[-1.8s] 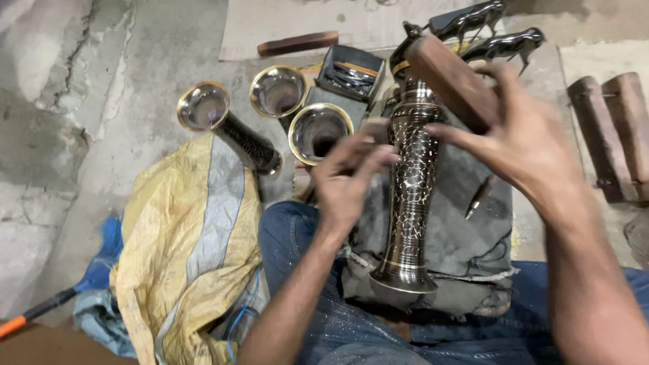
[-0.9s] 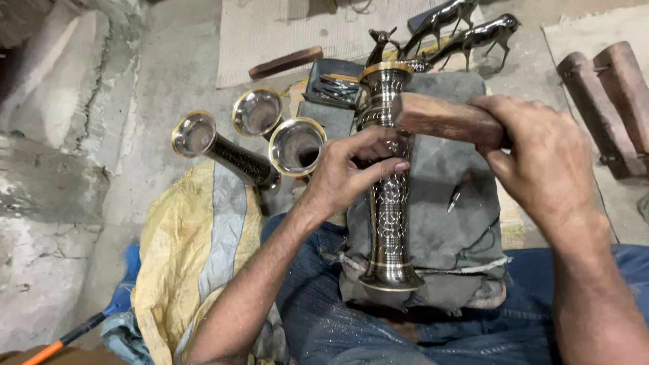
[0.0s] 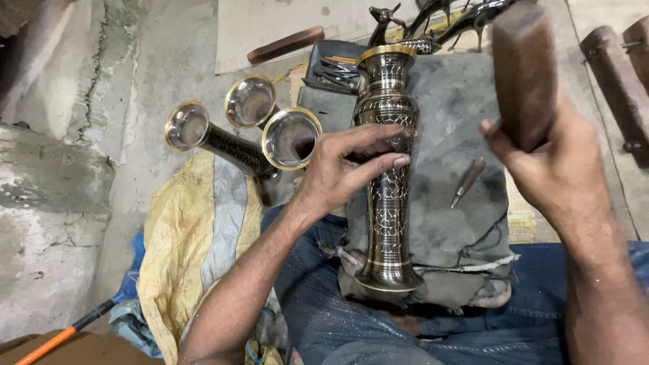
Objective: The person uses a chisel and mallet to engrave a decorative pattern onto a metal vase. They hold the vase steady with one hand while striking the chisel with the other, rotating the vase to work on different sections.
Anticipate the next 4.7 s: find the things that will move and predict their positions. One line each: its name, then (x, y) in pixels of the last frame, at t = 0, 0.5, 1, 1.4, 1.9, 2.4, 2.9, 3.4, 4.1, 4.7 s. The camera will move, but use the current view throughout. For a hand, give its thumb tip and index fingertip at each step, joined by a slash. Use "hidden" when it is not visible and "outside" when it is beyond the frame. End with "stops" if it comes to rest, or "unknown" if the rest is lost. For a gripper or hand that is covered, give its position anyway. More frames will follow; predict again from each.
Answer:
wooden bar mallet: (525, 86) (469, 133) (491, 103) (558, 76) (542, 95) (477, 131) (477, 135) (481, 128) (510, 108) (485, 83)
small engraving chisel: (396, 143) (395, 144) (396, 140) (395, 140) (395, 140) (395, 142) (393, 142) (397, 141) (400, 139) (372, 128)
left hand: (400, 165)/(400, 131) (398, 163)/(398, 129) (402, 162)/(401, 128) (401, 162)/(400, 129) (399, 162)/(397, 128) (398, 160)/(398, 126) (399, 161)/(398, 125) (399, 161)/(402, 126) (395, 163)/(398, 131) (386, 141)/(374, 114)
right hand: (485, 130)/(509, 114) (496, 153)/(508, 136) (501, 103)/(524, 93) (504, 115)/(518, 116) (511, 112)/(538, 108) (502, 150)/(506, 127) (502, 158)/(509, 133) (503, 147)/(516, 122) (490, 137)/(516, 132) (505, 96)/(508, 64)

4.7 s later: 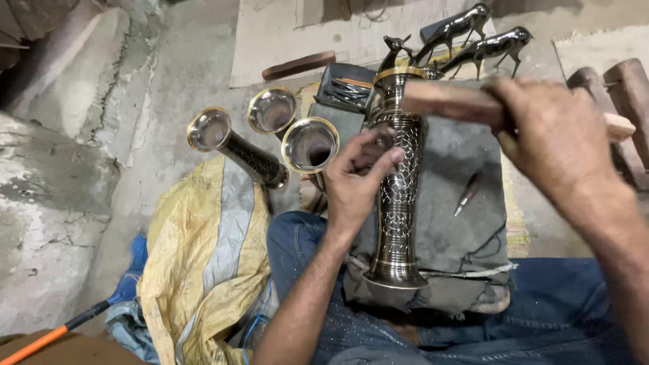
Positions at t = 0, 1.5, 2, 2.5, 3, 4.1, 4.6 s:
wooden bar mallet: (485, 107) (463, 57) (460, 113) (468, 117) (480, 87) (435, 102) (442, 69)
small engraving chisel: (383, 141) (392, 142) (389, 146) (387, 143) (389, 141) (393, 141) (397, 139)
right hand: (503, 120)/(506, 92) (451, 103)/(462, 73) (481, 115)/(486, 100) (485, 129)/(492, 111) (491, 98)/(509, 75) (452, 112)/(454, 84) (448, 117)/(460, 91)

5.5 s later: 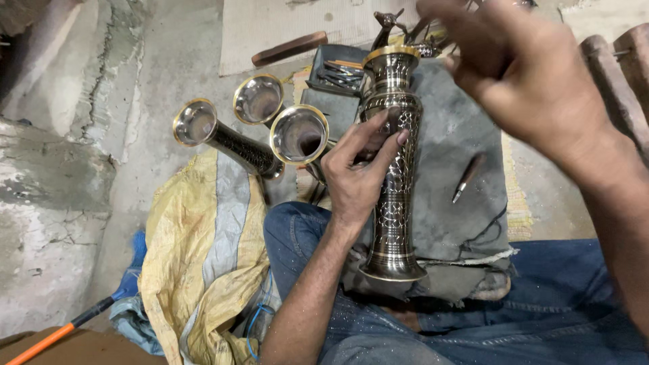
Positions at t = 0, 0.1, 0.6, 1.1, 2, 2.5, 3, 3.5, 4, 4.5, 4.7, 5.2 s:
wooden bar mallet: (469, 35) (443, 69) (495, 33) (476, 45) (426, 84) (430, 86) (435, 96) (433, 36) (448, 83) (450, 76) (454, 84) (450, 69)
small engraving chisel: (392, 122) (391, 122) (392, 121) (390, 122) (372, 127) (395, 134) (376, 143) (377, 139) stops
left hand: (401, 139)/(385, 113) (401, 138)/(386, 113) (399, 139)/(384, 113) (399, 140)/(385, 115) (380, 139)/(372, 113) (397, 153)/(387, 123) (385, 156)/(371, 133) (391, 153)/(378, 127) stops
right hand: (454, 68)/(450, 19) (450, 88)/(447, 71) (473, 69)/(507, 57) (477, 86)/(498, 58) (392, 119)/(420, 50) (409, 114)/(438, 55) (447, 107)/(439, 73) (440, 70)/(454, 49) (463, 83)/(458, 60) (473, 85)/(473, 59) (466, 91)/(465, 63) (466, 100)/(463, 58)

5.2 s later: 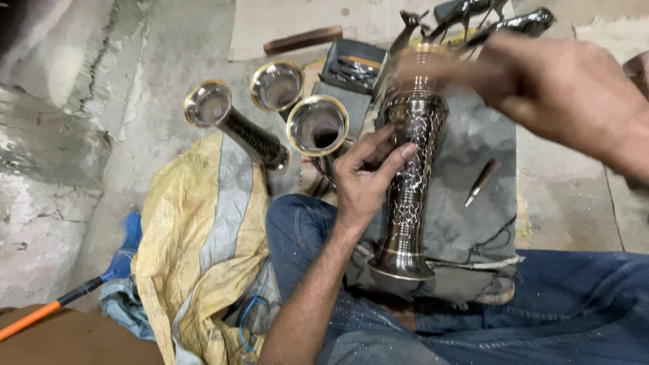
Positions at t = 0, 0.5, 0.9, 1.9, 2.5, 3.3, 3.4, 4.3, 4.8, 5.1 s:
wooden bar mallet: (472, 74) (472, 67) (478, 109) (508, 54) (484, 95) (466, 97) (463, 116) (490, 117) (500, 94) (566, 65)
small engraving chisel: (398, 136) (397, 136) (408, 132) (411, 131) (410, 131) (408, 128) (421, 132) (411, 140) (415, 138) (417, 134)
left hand: (408, 153)/(396, 127) (407, 154)/(395, 128) (416, 149)/(405, 121) (418, 149)/(410, 121) (417, 150)/(407, 124) (415, 151)/(411, 125) (420, 152)/(419, 122) (418, 157)/(418, 123) stops
right hand: (485, 106)/(486, 65) (490, 108)/(502, 79) (491, 112)/(495, 89) (496, 101)/(507, 82) (493, 115)/(506, 89) (485, 124)/(497, 97) (479, 129)/(482, 97) (496, 130)/(509, 108) (504, 126)/(506, 104) (525, 83)/(529, 76)

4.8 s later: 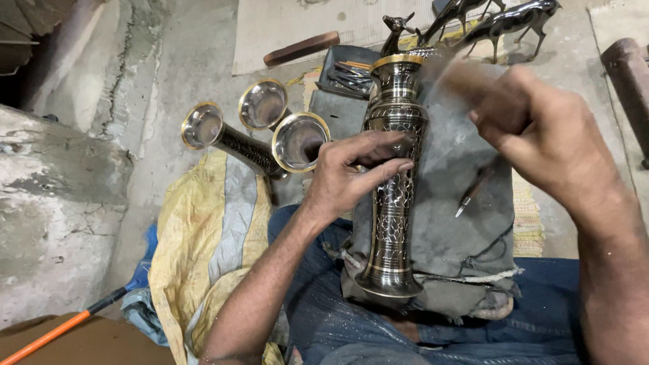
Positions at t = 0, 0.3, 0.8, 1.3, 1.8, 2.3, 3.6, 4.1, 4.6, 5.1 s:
wooden bar mallet: (490, 96) (553, 65) (470, 123) (468, 121) (443, 106) (441, 100) (539, 64) (531, 62) (497, 93) (473, 117)
small engraving chisel: (402, 148) (402, 144) (397, 149) (396, 147) (395, 140) (406, 134) (406, 132) (406, 132) (406, 133) (401, 139)
left hand: (402, 171)/(399, 137) (400, 166)/(398, 132) (403, 166)/(400, 134) (402, 164)/(402, 129) (395, 157)/(394, 127) (414, 153)/(407, 117) (407, 157)/(406, 122) (408, 156)/(407, 122) (409, 157)/(405, 134) (408, 158)/(409, 124)
right hand: (497, 129)/(496, 107) (509, 86)/(514, 78) (484, 123)/(491, 106) (481, 132)/(489, 112) (443, 136)/(454, 78) (421, 129)/(437, 56) (486, 115)/(514, 102) (478, 121)/(500, 94) (478, 127)/(497, 108) (490, 137)/(502, 110)

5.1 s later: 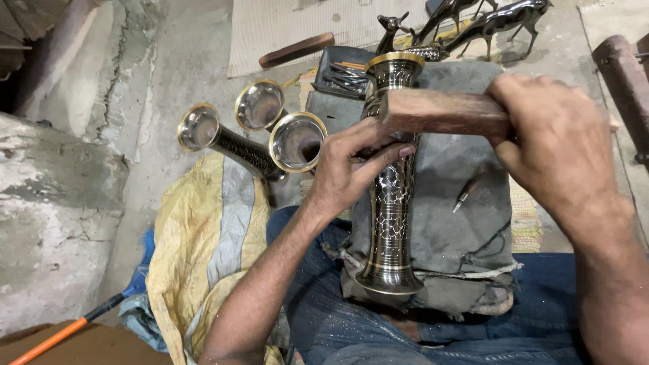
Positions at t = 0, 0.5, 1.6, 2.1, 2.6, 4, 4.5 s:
wooden bar mallet: (469, 114) (492, 84) (464, 123) (463, 103) (408, 84) (498, 74) (506, 74)
small engraving chisel: (399, 137) (403, 133) (391, 147) (386, 127) (354, 120) (403, 123) (405, 123)
left hand: (406, 156)/(406, 121) (402, 157)/(404, 123) (396, 161)/(403, 135) (391, 146)/(385, 114) (360, 132)/(349, 108) (409, 146)/(403, 112) (408, 145)/(403, 111)
right hand: (487, 133)/(497, 106) (487, 129)/(501, 98) (487, 141)/(493, 112) (478, 113)/(489, 90) (396, 133)/(425, 40) (502, 101)/(521, 76) (493, 105)/(506, 87)

